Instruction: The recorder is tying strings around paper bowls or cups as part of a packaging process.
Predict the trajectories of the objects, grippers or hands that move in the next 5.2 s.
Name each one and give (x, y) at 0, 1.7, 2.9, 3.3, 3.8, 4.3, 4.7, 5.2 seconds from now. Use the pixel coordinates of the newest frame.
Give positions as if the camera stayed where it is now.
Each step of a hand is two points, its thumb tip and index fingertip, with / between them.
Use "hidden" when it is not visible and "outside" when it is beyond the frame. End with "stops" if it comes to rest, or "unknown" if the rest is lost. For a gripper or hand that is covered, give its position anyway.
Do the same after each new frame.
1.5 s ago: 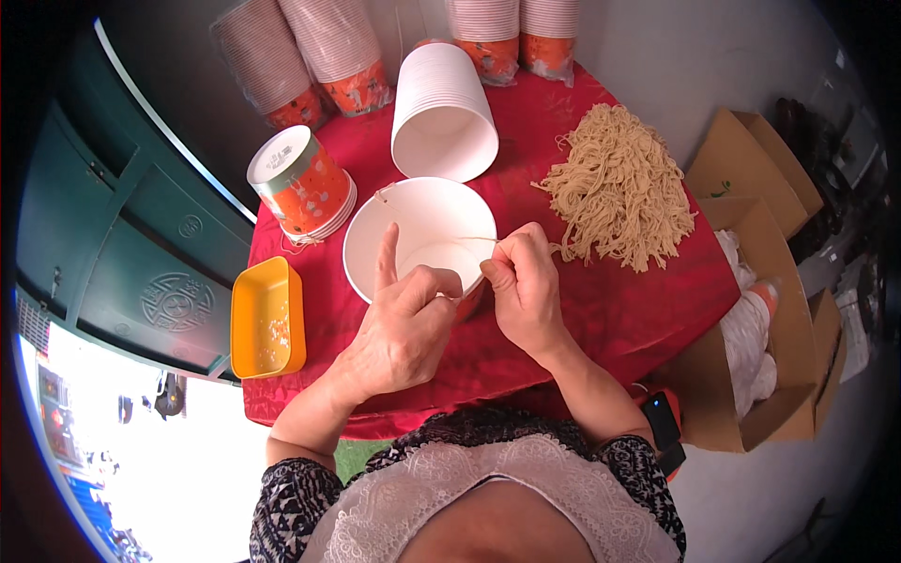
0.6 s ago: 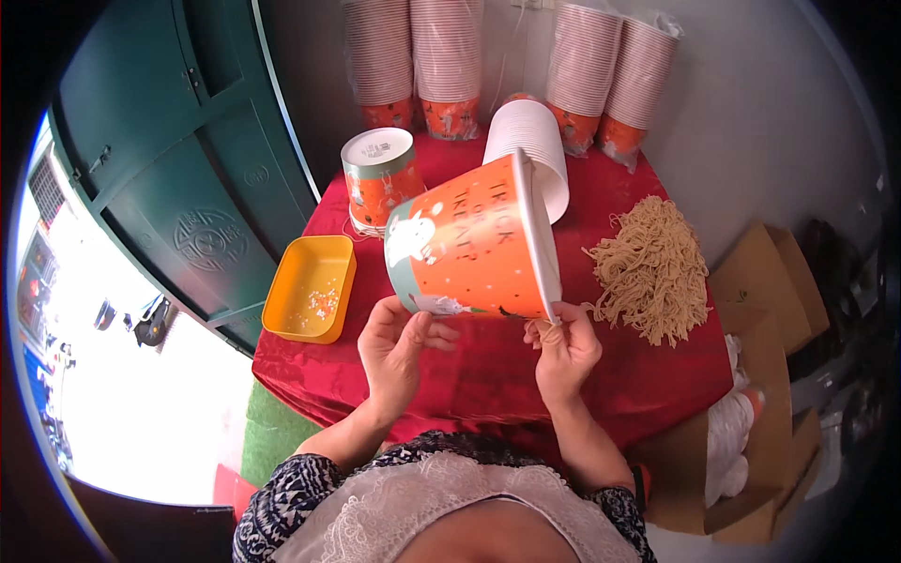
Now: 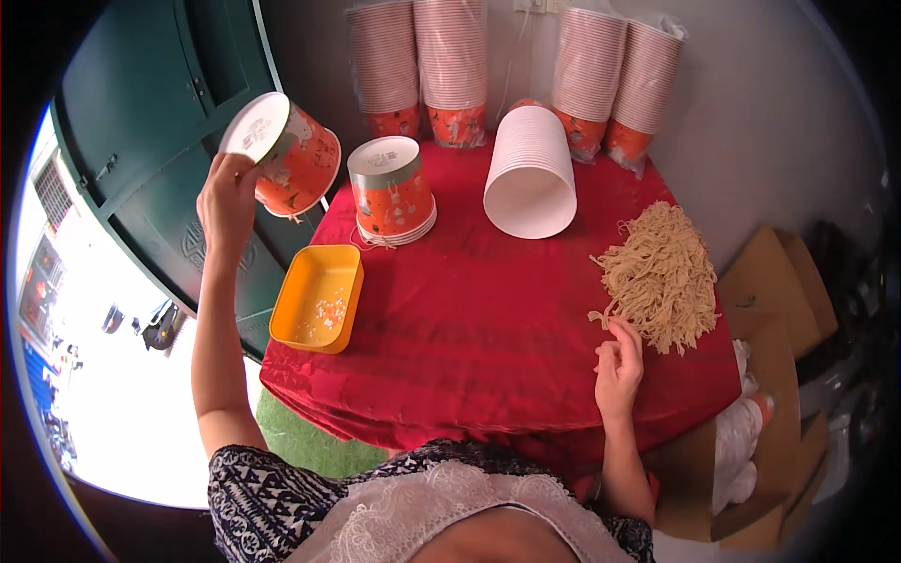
orange Halloween paper bucket: (283, 155) (393, 181) stops
orange Halloween paper bucket: hidden hidden (518, 199) (510, 192) (522, 200) (544, 250) (537, 294) (532, 299)
left hand: (253, 168)/(247, 167) (379, 170)/(373, 165) (501, 177)/(505, 168) (507, 161)/(511, 153) (508, 166)/(519, 160) (515, 197)/(537, 180) (501, 231)/(516, 230) (517, 253)/(525, 233)

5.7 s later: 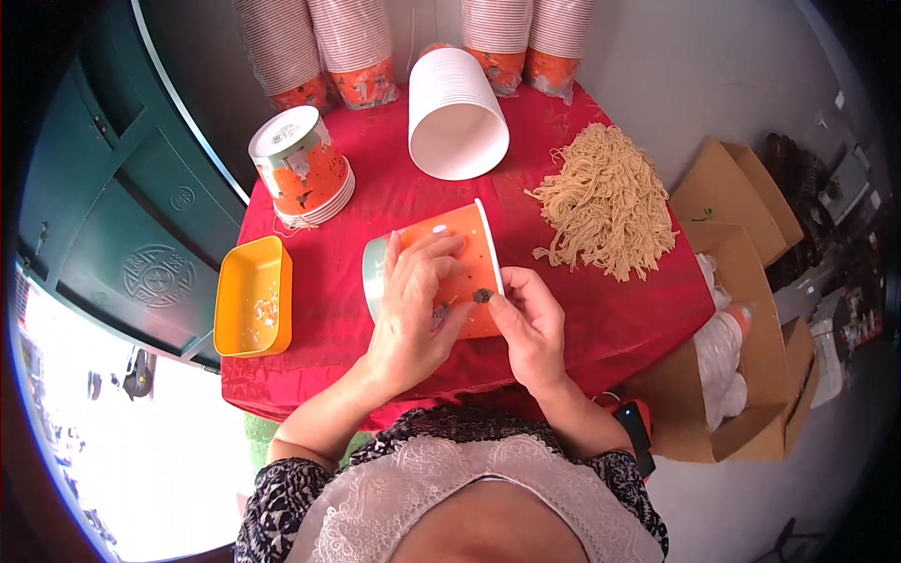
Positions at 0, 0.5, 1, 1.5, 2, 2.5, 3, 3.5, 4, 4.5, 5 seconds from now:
orange Halloween paper bucket: (434, 274) (438, 276) (471, 257) (502, 253) (447, 227) (417, 228) stops
left hand: (462, 308)/(458, 269) (466, 321)/(463, 306) (467, 314)/(470, 301) (456, 307)/(460, 299) (315, 273)/(309, 267) (237, 282)/(233, 283) (268, 295)/(281, 276) (553, 349)/(561, 340) (582, 227)/(583, 229) (577, 179)/(571, 170) (571, 151)/(581, 158)
right hand: (490, 298)/(489, 281) (492, 314)/(490, 300) (481, 316)/(485, 306) (470, 316)/(481, 305) (458, 284)/(457, 273) (524, 298)/(528, 287) (616, 257)/(617, 248) (621, 231)/(633, 230) (643, 264)/(633, 266) (615, 192)/(622, 186) (663, 199)/(652, 209)

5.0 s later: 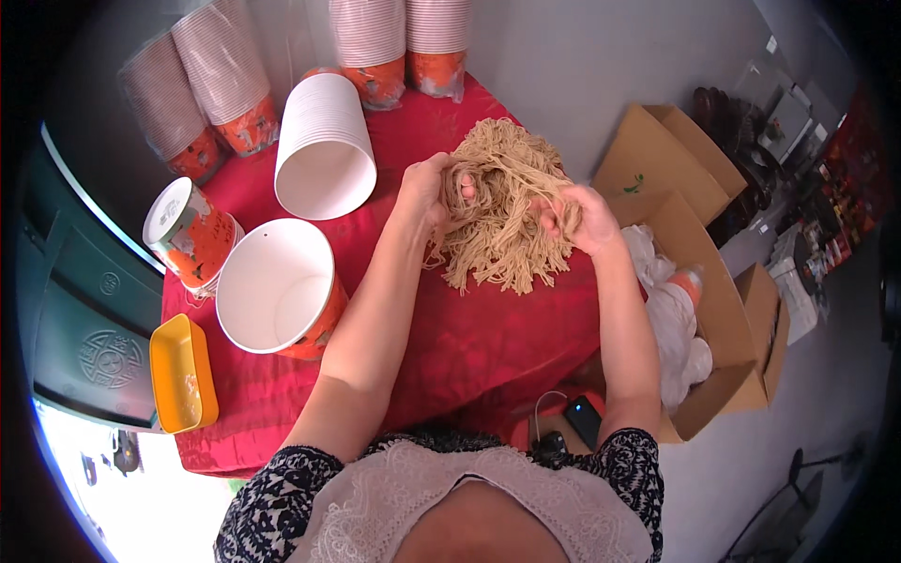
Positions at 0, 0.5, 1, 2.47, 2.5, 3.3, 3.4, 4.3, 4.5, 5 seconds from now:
left hand: (452, 159)/(464, 164) (449, 181)/(445, 180) (493, 237)/(493, 211) (475, 260)/(472, 270) (472, 256)/(469, 270) (483, 252)/(483, 257) (491, 260)/(490, 263) (496, 201)/(493, 206) (499, 205)/(496, 206) (484, 199)/(484, 199)
right hand: (563, 190)/(552, 204) (515, 199)/(529, 178) (532, 223)/(538, 219) (552, 227)/(539, 216) (560, 231)/(547, 219) (531, 214)/(524, 215) (513, 201)/(512, 208) (508, 202)/(508, 209) (505, 206)/(504, 212) (522, 205)/(518, 199)

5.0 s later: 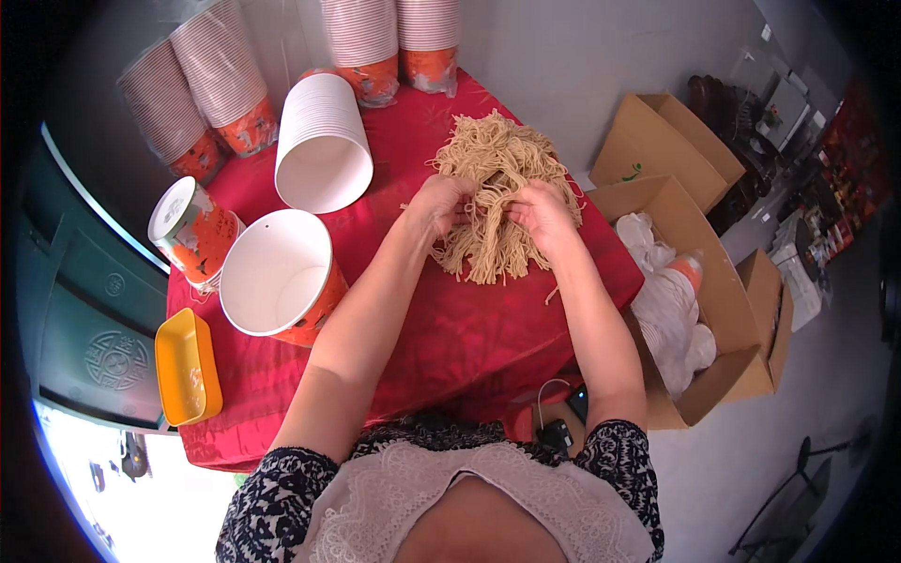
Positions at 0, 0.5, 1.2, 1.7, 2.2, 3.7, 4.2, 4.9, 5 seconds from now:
left hand: (477, 186)/(478, 187) (452, 182)/(461, 179) (471, 226)/(477, 221) (442, 219)/(454, 218) (440, 245)/(452, 254) (431, 357)/(430, 371) (405, 369)/(410, 381) (391, 378)/(397, 390) (387, 382)/(394, 392)
right hand: (515, 191)/(512, 185) (551, 196)/(551, 185) (508, 221)/(506, 233) (524, 258)/(517, 251) (530, 270)/(530, 251) (490, 321)/(491, 316) (460, 315)/(461, 310) (452, 314)/(452, 314) (447, 313)/(448, 314)

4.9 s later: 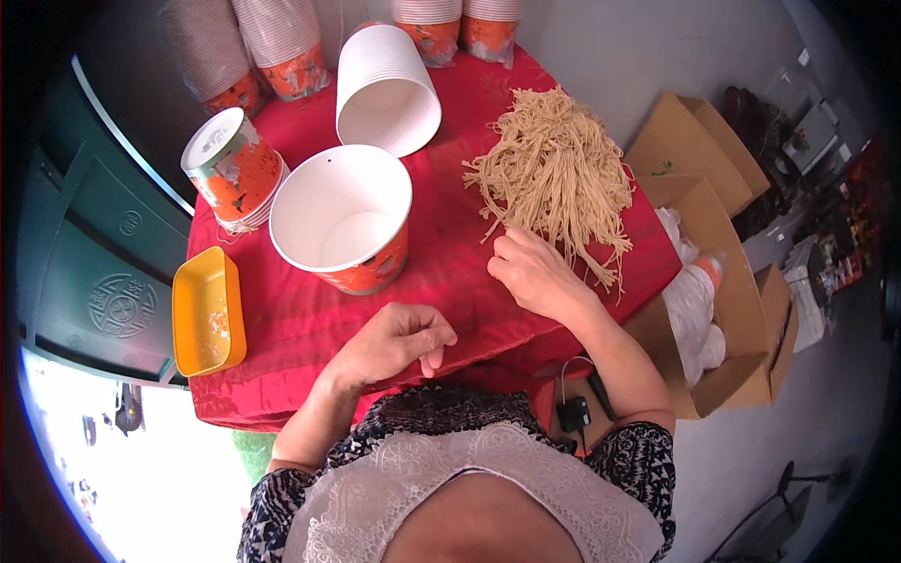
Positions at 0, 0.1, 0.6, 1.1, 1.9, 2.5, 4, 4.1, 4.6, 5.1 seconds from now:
single tan string: hidden hidden (477, 267) (453, 291) (458, 281) (454, 278) (456, 278) (460, 277) (446, 303) (444, 292)
left hand: (448, 333)/(450, 346) (443, 337)/(447, 348) (409, 316)/(417, 322) (389, 313)/(390, 332) (409, 336)/(401, 310) (395, 315)/(394, 312) (395, 298)/(390, 307) (395, 296)/(392, 320) (389, 316)/(385, 336) (352, 323)/(352, 325)
right hand: (506, 275)/(507, 275) (502, 273)/(504, 274) (433, 308)/(432, 265) (407, 320)/(403, 290) (404, 303)/(403, 277) (401, 287)/(396, 268) (420, 324)/(425, 320) (421, 317)/(425, 315) (405, 332)/(412, 326) (400, 326)/(410, 328)

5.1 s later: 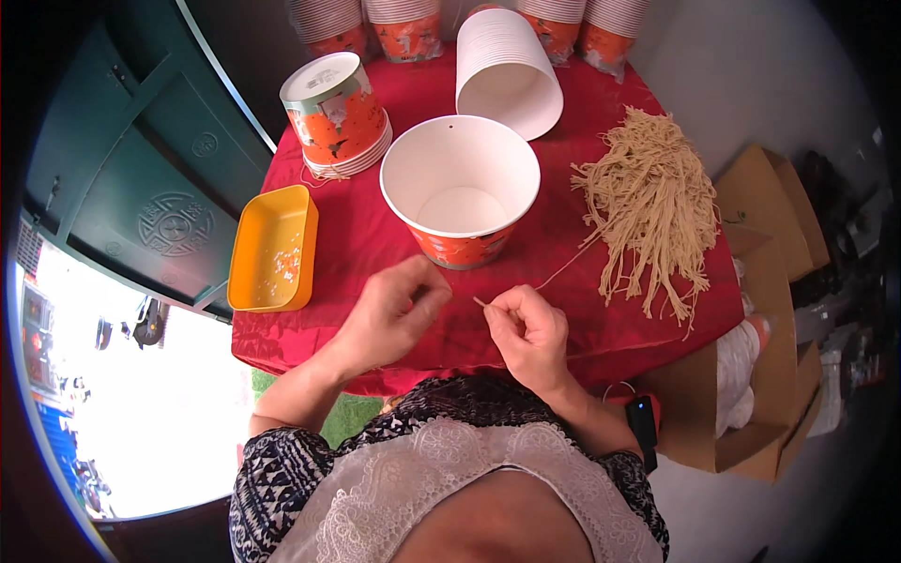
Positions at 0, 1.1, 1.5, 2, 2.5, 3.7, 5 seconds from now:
single tan string: (539, 287) (547, 264) (550, 258) (575, 246) (549, 253) (528, 196) (525, 202)
left hand: (441, 296)/(439, 298) (400, 214)/(396, 210) (453, 231)/(472, 226) (492, 228)/(498, 229) (495, 216)/(479, 225) (516, 212)/(510, 219) (505, 213)/(509, 200)
right hand: (487, 310)/(497, 315) (480, 255)/(489, 269) (479, 249)/(490, 257) (511, 237)/(522, 244) (508, 249)/(508, 255) (542, 212)/(542, 199) (527, 207)/(525, 199)

